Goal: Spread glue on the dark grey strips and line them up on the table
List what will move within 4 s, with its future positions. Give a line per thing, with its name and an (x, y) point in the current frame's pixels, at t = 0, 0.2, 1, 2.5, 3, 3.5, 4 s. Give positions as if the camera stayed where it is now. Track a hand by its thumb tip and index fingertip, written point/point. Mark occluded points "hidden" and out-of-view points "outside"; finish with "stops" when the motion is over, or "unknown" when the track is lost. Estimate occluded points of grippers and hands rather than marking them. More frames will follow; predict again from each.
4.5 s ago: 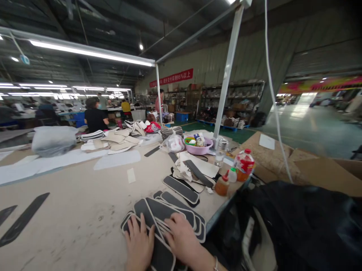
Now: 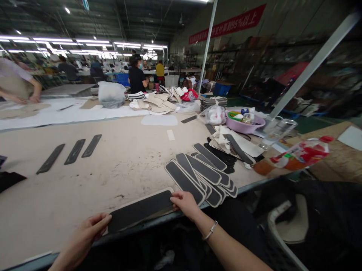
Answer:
dark grey strip: (140, 210) (144, 207) stops
left hand: (113, 216)/(109, 224) (123, 210)/(116, 219) (122, 212)/(118, 221) (123, 210)/(118, 221) (123, 209)/(117, 221) (123, 208)/(118, 220) (166, 217)/(160, 197)
right hand: (171, 199)/(172, 198) (173, 197)/(176, 195) (174, 197)/(177, 199) (175, 196)/(176, 199) (169, 198)/(170, 194) (149, 220)/(149, 197) (163, 211)/(162, 194)

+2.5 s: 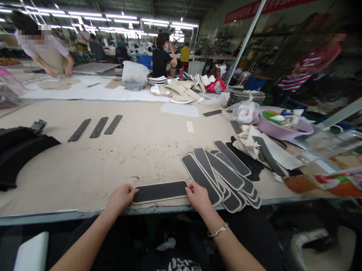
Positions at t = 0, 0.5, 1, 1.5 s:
left hand: (137, 189)/(133, 198) (137, 188)/(131, 197) (137, 187)/(132, 196) (178, 206)/(173, 186)
right hand: (188, 188)/(189, 192) (184, 189)/(184, 186) (161, 205)/(163, 183) (175, 200)/(175, 183)

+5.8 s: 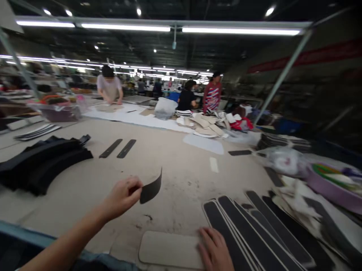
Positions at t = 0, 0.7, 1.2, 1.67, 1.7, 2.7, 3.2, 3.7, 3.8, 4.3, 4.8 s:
dark grey strip: (152, 189) outside (175, 243) (176, 244) (176, 246) (175, 245) (176, 246) (173, 246) (173, 245) (174, 245) (175, 248)
left hand: (140, 188)/(139, 194) (142, 251)/(131, 259) (147, 228)/(141, 238) (149, 231)/(142, 239) (149, 232)/(143, 239) (150, 230)/(144, 239) (150, 234)/(144, 242) (150, 235)/(143, 241) (150, 234)/(143, 240) (151, 233)/(144, 234) (162, 241)/(162, 225)
right hand: (202, 240)/(201, 226) outside (211, 246)/(216, 250) (211, 248)/(216, 253) (211, 248)/(216, 253) (211, 246)/(216, 251) (211, 248)/(211, 252) (213, 248)/(210, 251) (210, 247)/(208, 244) outside/(176, 235) outside/(200, 245)

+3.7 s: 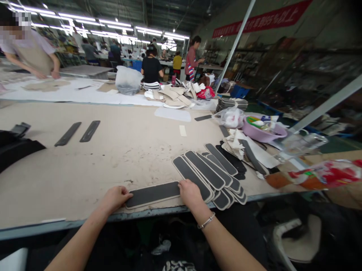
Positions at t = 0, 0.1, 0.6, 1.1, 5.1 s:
left hand: (132, 194)/(128, 200) (132, 194)/(128, 199) (133, 193)/(127, 196) (143, 193)/(141, 185) (93, 143)/(92, 145)
right hand: (182, 185)/(181, 188) (179, 185)/(179, 184) (146, 211)/(154, 187) (166, 207)/(174, 187) unknown

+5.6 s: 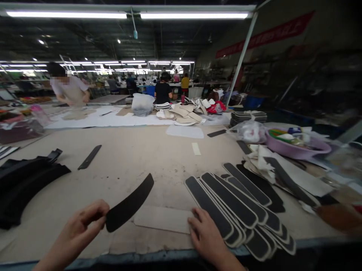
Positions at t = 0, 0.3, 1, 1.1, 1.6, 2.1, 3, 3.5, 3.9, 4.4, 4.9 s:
dark grey strip: (131, 204) (146, 247) (163, 217) (164, 216) (165, 217) (165, 221) (164, 218) (166, 218) (165, 218) (162, 218) (162, 220)
right hand: (194, 229)/(188, 220) (188, 217)/(182, 221) (193, 221)/(195, 217) (193, 220)/(196, 219) (193, 220)/(197, 222) (194, 221)/(197, 223) (194, 220)/(196, 223) (194, 220)/(197, 222) (193, 220)/(195, 224) (164, 236)/(167, 213) (179, 243)/(184, 215)

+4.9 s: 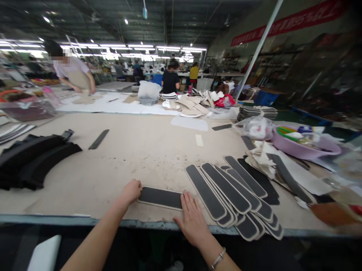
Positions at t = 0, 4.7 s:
dark grey strip: (99, 139) (98, 152)
left hand: (139, 187)/(139, 189) (105, 165)/(106, 168)
right hand: (175, 217)/(182, 196) (182, 211)/(176, 207)

